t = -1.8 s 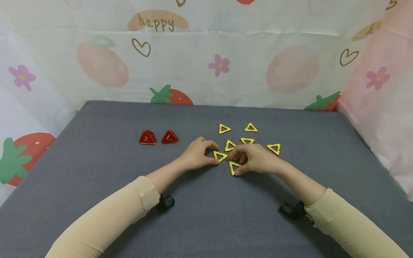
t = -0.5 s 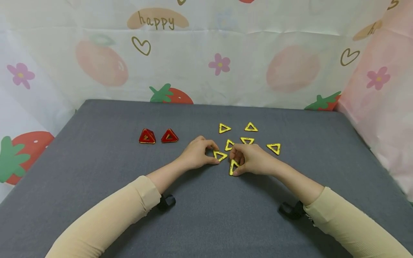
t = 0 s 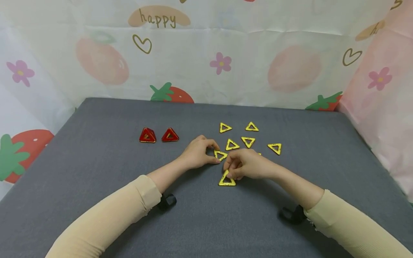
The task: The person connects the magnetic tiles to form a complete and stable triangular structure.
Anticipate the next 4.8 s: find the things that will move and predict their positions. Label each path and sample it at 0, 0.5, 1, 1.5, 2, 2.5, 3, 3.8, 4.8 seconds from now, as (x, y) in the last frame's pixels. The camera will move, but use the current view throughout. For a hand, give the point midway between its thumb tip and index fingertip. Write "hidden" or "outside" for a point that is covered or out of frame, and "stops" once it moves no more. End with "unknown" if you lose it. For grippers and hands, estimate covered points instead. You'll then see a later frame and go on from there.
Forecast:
yellow and red triangular magnetic tile: (226, 180) (219, 190) stops
yellow and red triangular magnetic tile: (221, 156) (221, 156) (221, 156) (220, 155) (217, 153) (210, 158) (204, 178) (209, 186) (212, 187)
left hand: (217, 154) (217, 154) (217, 154) (217, 154) (213, 152) (208, 153) (202, 171) (209, 182) (211, 186)
right hand: (222, 171) (216, 180) (216, 183) (216, 186) stops

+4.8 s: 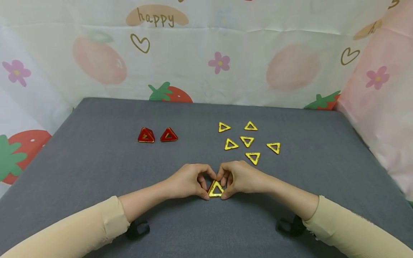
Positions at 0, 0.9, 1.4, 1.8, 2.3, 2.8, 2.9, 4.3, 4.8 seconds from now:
yellow and red triangular magnetic tile: (253, 157) (253, 157) (253, 157) (253, 157) (253, 157) (253, 157) (253, 157) (248, 162) (235, 172)
right hand: (216, 186) (216, 186) (217, 185) (225, 167) (245, 150) (248, 153) (247, 154) (243, 158) (232, 166)

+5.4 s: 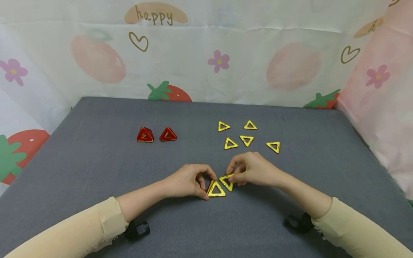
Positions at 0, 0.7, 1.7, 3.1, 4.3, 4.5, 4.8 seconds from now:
yellow and red triangular magnetic tile: (227, 181) (224, 184) (221, 185) stops
right hand: (224, 175) (219, 182) (216, 183) (215, 185) (224, 172) (234, 157) (254, 138)

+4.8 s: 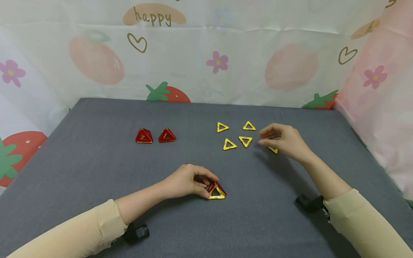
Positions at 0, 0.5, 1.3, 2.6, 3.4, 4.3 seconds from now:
yellow and red triangular magnetic tile: (274, 149) (274, 149) (273, 146) (268, 145) (247, 159) (227, 176)
right hand: (253, 139) (268, 136) (266, 146) (260, 144) (244, 156) (226, 171)

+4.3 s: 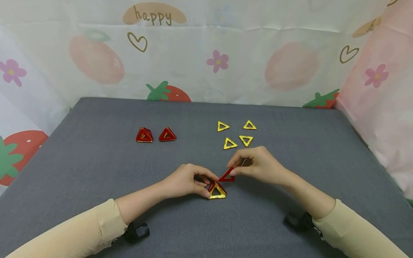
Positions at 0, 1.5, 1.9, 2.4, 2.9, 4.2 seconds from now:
yellow and red triangular magnetic tile: (217, 193) (216, 194) (216, 194) (216, 194) (215, 193) (206, 180)
yellow and red triangular magnetic tile: (212, 188) (211, 189) (213, 189) (213, 189) (212, 188) (203, 176)
yellow and red triangular magnetic tile: (221, 188) (219, 189) (219, 189) (220, 189) (218, 188) (209, 176)
yellow and red triangular magnetic tile: (227, 176) (215, 192) (216, 192) (216, 192) (215, 191) (206, 178)
left hand: (213, 184) (211, 183) (210, 191) (210, 191) (209, 190) (200, 176)
right hand: (226, 170) (217, 186) (218, 190) (217, 191) (217, 192) (206, 178)

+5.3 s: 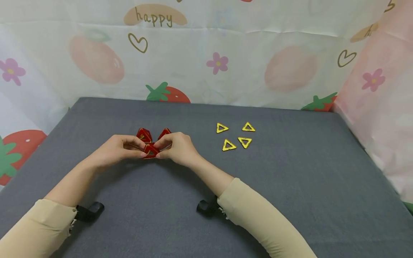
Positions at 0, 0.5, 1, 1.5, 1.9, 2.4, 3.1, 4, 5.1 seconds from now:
yellow and red triangular magnetic tile: (150, 153) (138, 156) stops
yellow and red triangular magnetic tile: (148, 149) (135, 152) (133, 154) stops
yellow and red triangular magnetic tile: (154, 149) (141, 151) stops
yellow and red triangular magnetic tile: (150, 152) (137, 154) stops
left hand: (149, 151) (138, 152) (136, 153) (137, 153) (137, 147) (144, 134) (189, 151) (222, 140) (225, 141)
right hand: (157, 151) (146, 152) (144, 154) (144, 154) (146, 155) (160, 151) (215, 132) (240, 136) (239, 139)

